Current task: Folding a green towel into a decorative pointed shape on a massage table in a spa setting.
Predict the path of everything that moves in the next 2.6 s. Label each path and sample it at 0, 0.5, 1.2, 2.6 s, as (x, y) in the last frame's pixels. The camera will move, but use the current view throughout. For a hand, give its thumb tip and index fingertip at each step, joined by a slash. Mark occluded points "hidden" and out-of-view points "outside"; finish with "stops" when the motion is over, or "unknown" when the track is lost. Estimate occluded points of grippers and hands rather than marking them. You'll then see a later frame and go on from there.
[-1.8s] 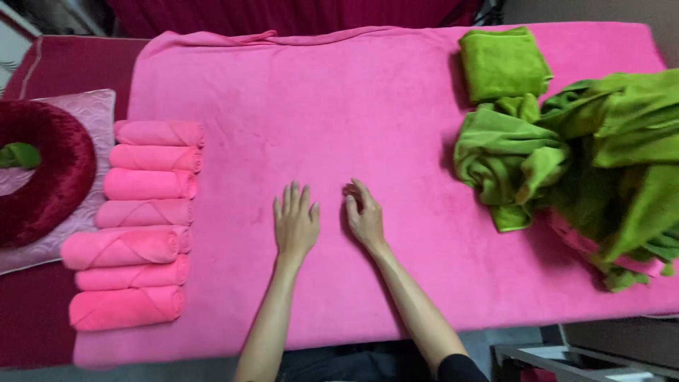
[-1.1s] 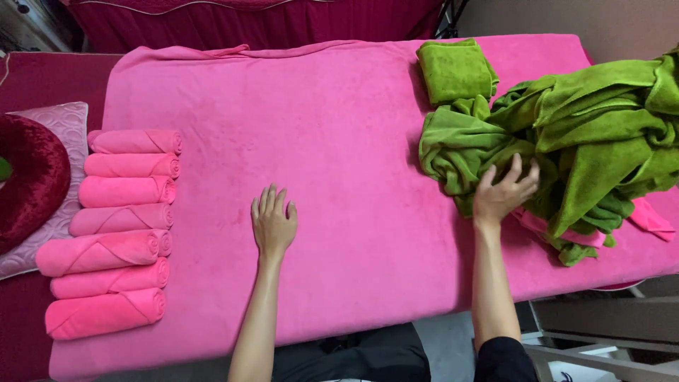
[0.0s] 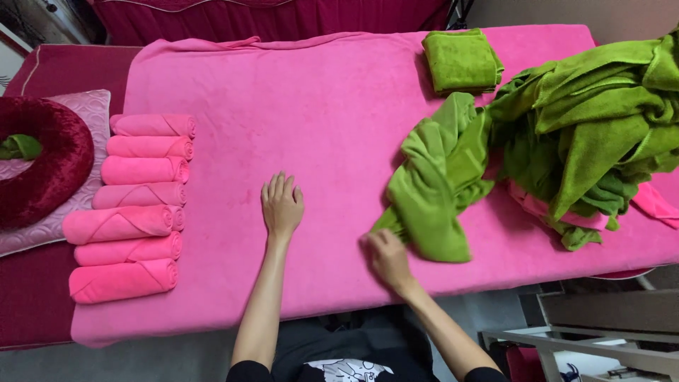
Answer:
green towel: (424, 207) (420, 203) (339, 144) (305, 232)
light green towel: (451, 125) (445, 129) (436, 146) (436, 146)
olive green towel: (470, 164) (466, 175) (523, 222) (523, 222)
left hand: (297, 187)/(292, 176) (392, 241)/(379, 222) (309, 241)/(313, 238) (262, 279)/(274, 265)
right hand: (369, 243)/(362, 238) (438, 223)/(438, 209) (361, 190)/(349, 181) (320, 261)/(316, 242)

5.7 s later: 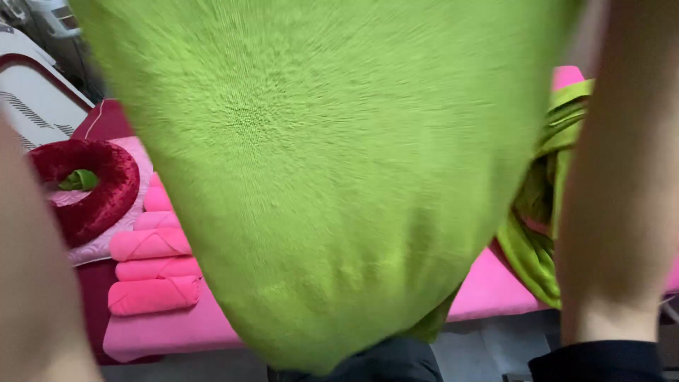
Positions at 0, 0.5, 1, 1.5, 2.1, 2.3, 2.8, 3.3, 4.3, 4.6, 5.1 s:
green towel: (339, 159) (330, 155) (331, 192) (333, 226) (335, 241) (335, 242) (335, 241) (335, 237) stops
left hand: (55, 16)/(81, 9) (239, 18)/(244, 15) (254, 87)/(258, 85) (268, 256)/(278, 248) (280, 314)/(288, 309) (298, 318)/(296, 312) (292, 318)/(294, 312) (304, 316)/(306, 302) (269, 302)/(277, 297) (259, 286)/(263, 282) (259, 296)/(269, 288)
right hand: (411, 19)/(417, 23) (400, 29)/(403, 37) (385, 92)/(377, 85) (408, 228)/(401, 222) (404, 295)/(398, 292) (391, 303)/(388, 292) (406, 287)/(398, 281) (412, 281)/(408, 274) (418, 286)/(411, 281) (418, 279)/(408, 276) (410, 297)/(394, 291)

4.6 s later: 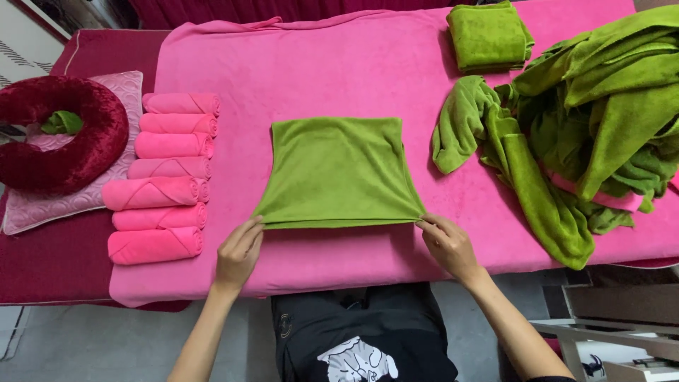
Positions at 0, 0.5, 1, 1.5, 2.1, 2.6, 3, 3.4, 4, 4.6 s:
green towel: (339, 175) (339, 179) (337, 181) (338, 146) (346, 106) (346, 90) (344, 102) (343, 109) (337, 121) (336, 114)
left hand: (262, 230)/(266, 226) (262, 240)/(272, 232) (263, 244)/(272, 236) (230, 163)/(241, 154) (182, 37)/(180, 22) (157, 14)/(167, 22) (156, 15)/(169, 17) (157, 16)/(169, 19) (146, 21)/(157, 23) (150, 29)/(158, 36)
right hand: (425, 227)/(415, 224) (415, 245)/(400, 238) (409, 246)/(398, 239) (448, 144)/(445, 142) (518, 16)/(521, 11) (525, 5)/(532, 2) outside (529, 15)/(537, 11) (529, 42)/(527, 38) (528, 36)/outside

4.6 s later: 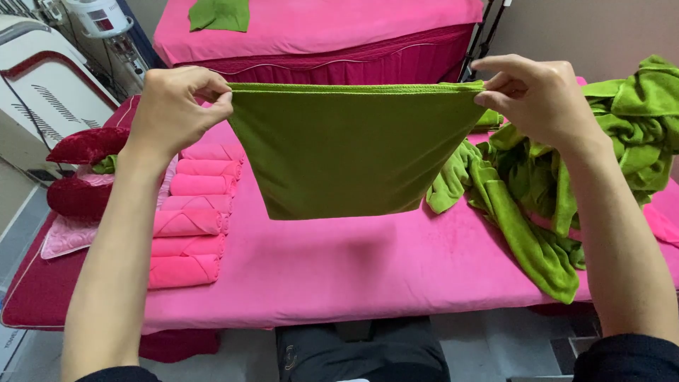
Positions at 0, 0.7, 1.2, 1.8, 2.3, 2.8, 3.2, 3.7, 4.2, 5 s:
green towel: (348, 149) (358, 158) (360, 160) (365, 182) (347, 214) (347, 202) (343, 187) (341, 189) (344, 194) (343, 207)
left hand: (224, 93)/(229, 97) (189, 99)/(208, 91) (181, 100)/(210, 94) (221, 122)/(235, 107) (286, 157)/(290, 153) (293, 147)/(290, 142) (293, 183)/(281, 180) (286, 237)/(278, 232) (287, 247)/(278, 244) (282, 265)/(274, 260)
right hand: (480, 101)/(476, 70) (516, 84)/(521, 74) (527, 99)/(537, 86) (514, 116)/(520, 106) (393, 151)/(393, 148) (386, 141)/(389, 136) (395, 168)/(401, 166) (402, 226)/(405, 220) (412, 235)/(414, 229) (418, 256)/(420, 251)

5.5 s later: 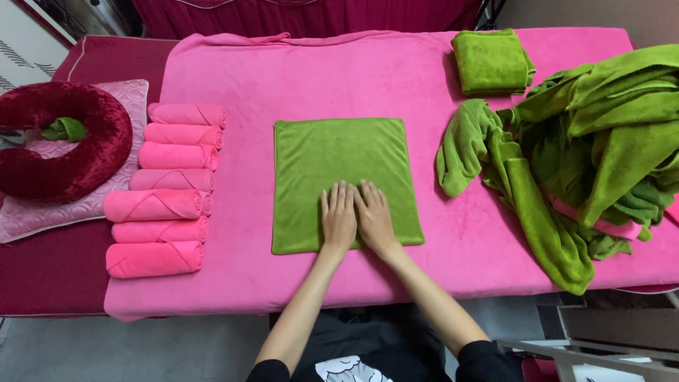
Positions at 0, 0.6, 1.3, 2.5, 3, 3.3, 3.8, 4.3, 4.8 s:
left hand: (352, 203)/(349, 187) (321, 211)/(301, 195) (309, 206)/(288, 189) (311, 170)/(296, 154) (334, 155)/(320, 140) (304, 150)/(288, 135) (344, 140)/(341, 126) (291, 133)/(287, 123) (290, 134)/(286, 124)
right hand: (356, 206)/(354, 191) (373, 207)/(380, 189) (381, 200)/(393, 181) (381, 169)/(387, 152) (368, 157)/(370, 140) (388, 148)/(397, 134) (349, 142)/(348, 126) (381, 133)/(384, 120) (392, 133)/(401, 120)

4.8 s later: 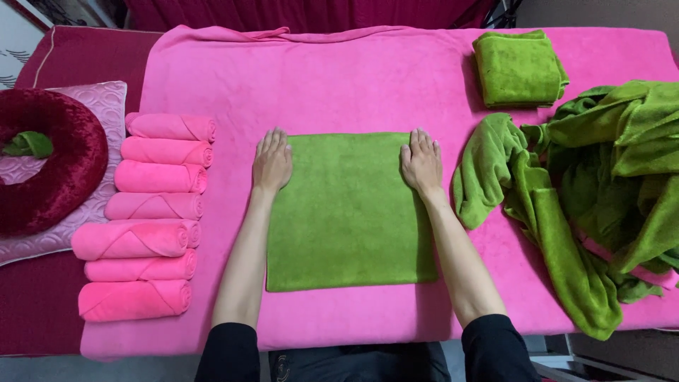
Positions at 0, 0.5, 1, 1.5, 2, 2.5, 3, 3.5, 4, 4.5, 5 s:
left hand: (289, 145)/(285, 132) (285, 139)/(286, 133) (276, 144)/(281, 140) (285, 137)/(287, 129) (291, 139)/(294, 132) (302, 139)/(303, 130) (303, 139)/(304, 131) (306, 140)/(307, 130) (312, 141)/(313, 131) (318, 145)/(317, 132) (321, 147)/(321, 132)
right hand: (403, 146)/(413, 131) (389, 155)/(394, 136) (353, 166)/(358, 148) (279, 244)/(267, 217) (335, 166)/(336, 146) (281, 238)/(277, 206) (282, 272)/(262, 243) (321, 203)/(312, 175) (342, 164)/(347, 142) (274, 287)/(256, 256) (301, 260)/(280, 226)

